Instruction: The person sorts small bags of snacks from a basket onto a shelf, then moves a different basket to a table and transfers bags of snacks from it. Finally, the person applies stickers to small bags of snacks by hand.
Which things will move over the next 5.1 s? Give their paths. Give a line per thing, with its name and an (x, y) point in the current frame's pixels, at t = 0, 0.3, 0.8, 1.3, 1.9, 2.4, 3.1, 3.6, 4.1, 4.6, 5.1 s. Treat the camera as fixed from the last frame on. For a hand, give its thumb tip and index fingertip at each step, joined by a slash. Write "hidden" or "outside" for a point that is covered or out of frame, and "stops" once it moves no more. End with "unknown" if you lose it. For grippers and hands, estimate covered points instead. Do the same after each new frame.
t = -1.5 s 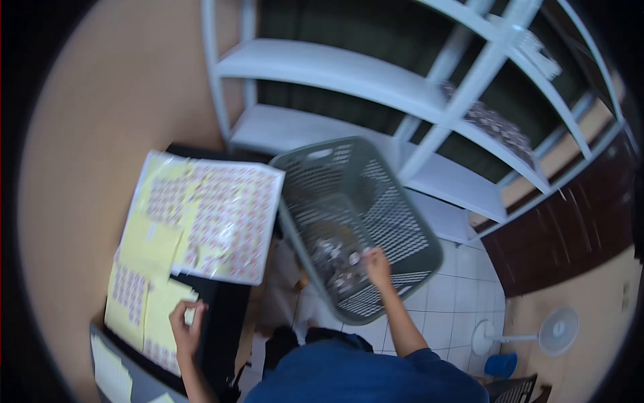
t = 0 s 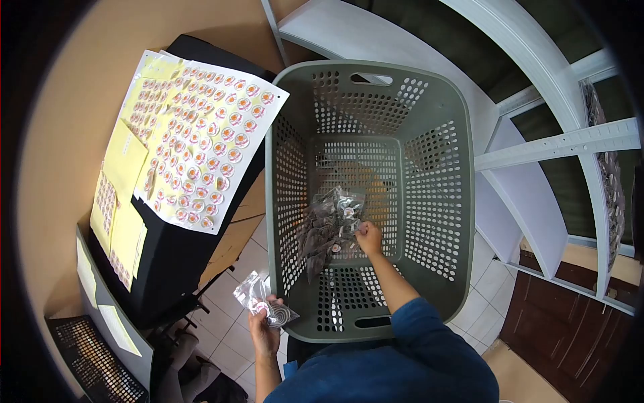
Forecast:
clear bag of dark swirl snacks with round sticker: (266, 302) (266, 300) (270, 303) (349, 301) (499, 363) (553, 320) (590, 297) (603, 291) (599, 292) (597, 295) (604, 291)
clear bag of dark swirl snacks with round sticker: hidden hidden hidden (403, 337) (520, 359) (582, 328) (615, 261) (618, 255) stops
clear bag of dark swirl snacks with round sticker: hidden hidden hidden (416, 349) (532, 360) (577, 315) (610, 289) (618, 285) (615, 287) (614, 289) (618, 284)
left hand: (262, 310)/(260, 297) (262, 308)/(261, 294) (269, 308)/(267, 299) (344, 300)/(352, 285) (517, 350)/(515, 347) (565, 306)/(564, 303) (600, 282)/(598, 275) (611, 279)/(611, 273) (607, 280)/(606, 274) (605, 282)/(605, 277) (612, 277)/(611, 272)
right hand: (356, 233)/(359, 229) (331, 257)/(324, 235) (319, 266)/(316, 260) (419, 337)/(420, 333) (513, 374)/(516, 371) (584, 331)/(592, 327) (620, 260)/(623, 252) (625, 272)/(628, 270) (617, 274)/(621, 276) (611, 272)/(618, 266) (613, 290)/(615, 284)

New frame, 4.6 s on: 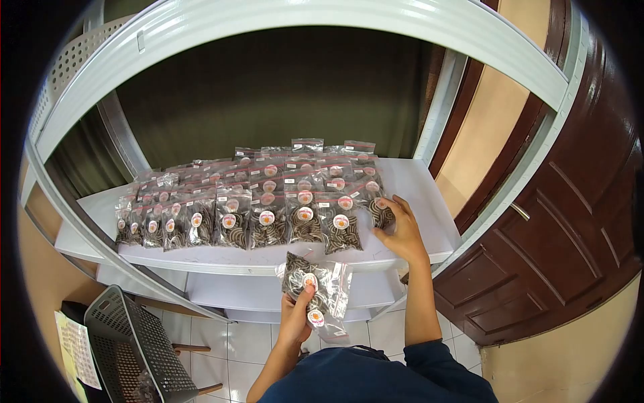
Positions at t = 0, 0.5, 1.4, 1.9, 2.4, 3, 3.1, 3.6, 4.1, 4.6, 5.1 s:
clear bag of dark swirl snacks with round sticker: (320, 318) (328, 298) (349, 320) (349, 296) (368, 325) (311, 292) (307, 289) (320, 275) (331, 246) (395, 167) hidden
clear bag of dark swirl snacks with round sticker: (314, 281) (313, 262) (384, 225) (384, 225) (384, 225) (384, 225) (384, 225) (384, 225) (384, 225) (384, 225) hidden
clear bag of dark swirl snacks with round sticker: hidden hidden (334, 275) (335, 252) (370, 271) (400, 160) (395, 161) (389, 159) (387, 161) hidden hidden
left hand: (310, 287)/(312, 279) (311, 266)/(311, 258) (349, 291)/(338, 267) (345, 262)/(335, 244) (383, 300)/(369, 261) (297, 290)/(297, 273) (290, 289)/(287, 273) (308, 284)/(293, 267) (331, 268)/(310, 259) (304, 307)/(299, 296) (249, 374)/(244, 368)
right hand: (376, 229)/(384, 200) (360, 265)/(363, 246) (403, 194)/(412, 183) (384, 240)/(391, 222) (379, 259)/(374, 237) (401, 152)/(419, 143) (397, 155)/(418, 146) (389, 161)/(391, 154) (339, 258)/(349, 210) (397, 163)/(412, 160) (422, 157)/(431, 148)

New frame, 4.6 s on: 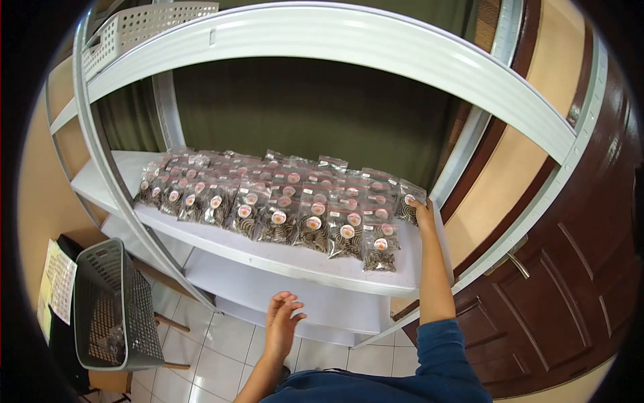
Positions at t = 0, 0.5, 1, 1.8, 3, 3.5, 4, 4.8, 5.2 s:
left hand: (289, 303)/(288, 293) (220, 352)/(216, 346) (136, 392)/(134, 389) (102, 401)/(102, 402) (74, 356)/(73, 353) (73, 354)/(71, 351) unknown
right hand: (410, 199)/(426, 199) (434, 197)/(444, 190) (151, 318)/(145, 314) (129, 328)/(136, 329) (114, 353)/(111, 348) (114, 343)/(112, 330) unknown

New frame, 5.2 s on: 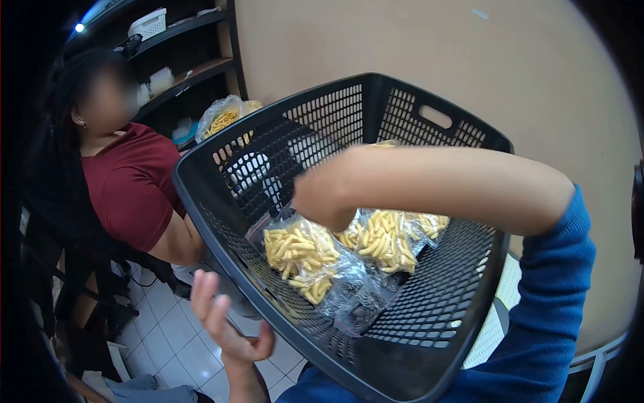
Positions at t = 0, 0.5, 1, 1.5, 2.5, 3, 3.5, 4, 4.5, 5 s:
bunch of unlabelled dark snack bags: (359, 299) (359, 299) (355, 306) (357, 307) (356, 307) (359, 307) (360, 305) (384, 231) (561, 207) (473, 293)
left hand: (270, 316)/(222, 293) (278, 286)/(247, 285) (281, 287)/(276, 286) (273, 299)/(269, 287) (278, 299)/(276, 294) (265, 303)/(275, 306) (280, 301)/(270, 298) (267, 276)/(246, 281) (265, 281)/(231, 274) (264, 276)/(227, 272)
right hand: (343, 214)/(335, 210) (331, 262)/(308, 256) (380, 306)/(362, 288) (383, 303)/(322, 290) (386, 315)/(322, 304) (377, 317)/(325, 307) (372, 318)/(325, 307) (401, 231)/(353, 221) (577, 217)/(550, 184) (459, 283)/(449, 262)

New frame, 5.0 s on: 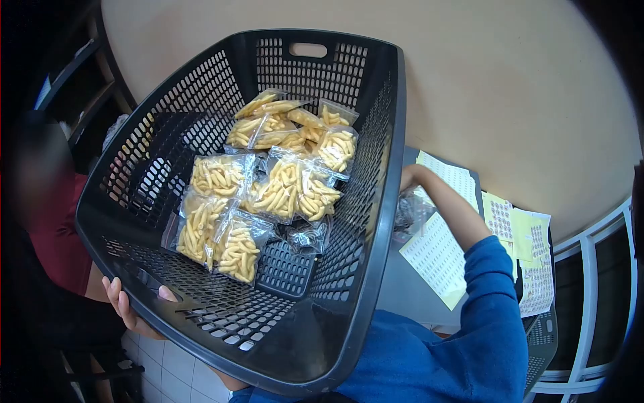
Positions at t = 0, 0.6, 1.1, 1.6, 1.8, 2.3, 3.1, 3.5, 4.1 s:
black perforated plastic basket: (252, 212) (238, 202) (214, 196) (167, 168) (175, 160) (196, 153) (174, 158) (186, 163) (195, 166)
clear bag of yellow stick snacks: hidden (102, 118) (102, 118) (161, 163) (180, 173) (213, 163) (273, 95) (274, 104) (274, 104)
clear bag of yellow stick snacks: hidden hidden hidden hidden hidden hidden (196, 168) (196, 168) (221, 169)
clear bag of yellow stick snacks: (198, 234) (198, 234) (198, 234) (198, 234) (198, 234) (198, 234) (198, 234) (198, 234) (255, 234)
clear bag of yellow stick snacks: (238, 252) (238, 252) (238, 252) (238, 252) (238, 252) (238, 252) (238, 252) (238, 252) (282, 253)
left hand: (154, 284)/(117, 294) (150, 289)/(110, 294) (109, 284)/(100, 244) (109, 285)/(107, 257) (117, 289)/(112, 264) (129, 271)/(114, 260) (117, 298)/(89, 263) (129, 271)/(117, 261) (130, 274)/(114, 272)
right hand: (387, 210)/(373, 191) (395, 188)/(393, 145) (278, 37)/(294, 10) (186, 187)/(209, 158) (204, 201)/(201, 151) (198, 219)/(193, 216) (308, 118)/(296, 105) (225, 239)/(184, 221) (245, 223)/(245, 216)

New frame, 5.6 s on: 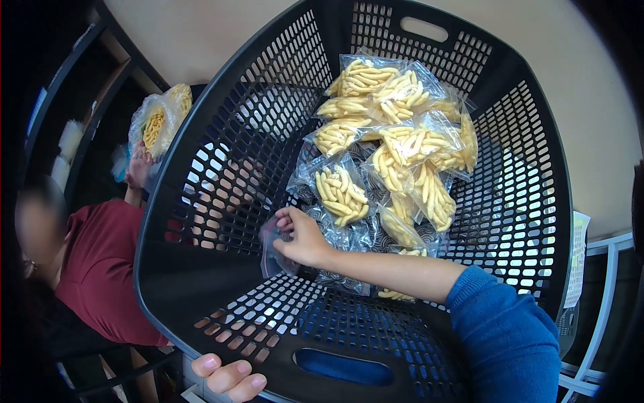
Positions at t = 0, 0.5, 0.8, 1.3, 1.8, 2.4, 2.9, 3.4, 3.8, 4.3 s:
clear bag of yellow stick snacks: (340, 193) (340, 193) (340, 193) (340, 193) (348, 171) (351, 169) (343, 187) stops
unlabelled clear bag of dark swirl snacks: (281, 248) (283, 257) (285, 258) (325, 260) (321, 247) (320, 246) (335, 256) (331, 261) (325, 266) (333, 269)
right hand: (278, 241)/(284, 215) (292, 272)/(280, 246) (288, 267)/(280, 235) (311, 256)/(314, 248) (320, 243)/(335, 196) (310, 238)/(326, 205) (324, 258)/(342, 232) (326, 263)/(342, 234) (317, 267)/(315, 237) (322, 272)/(316, 244)

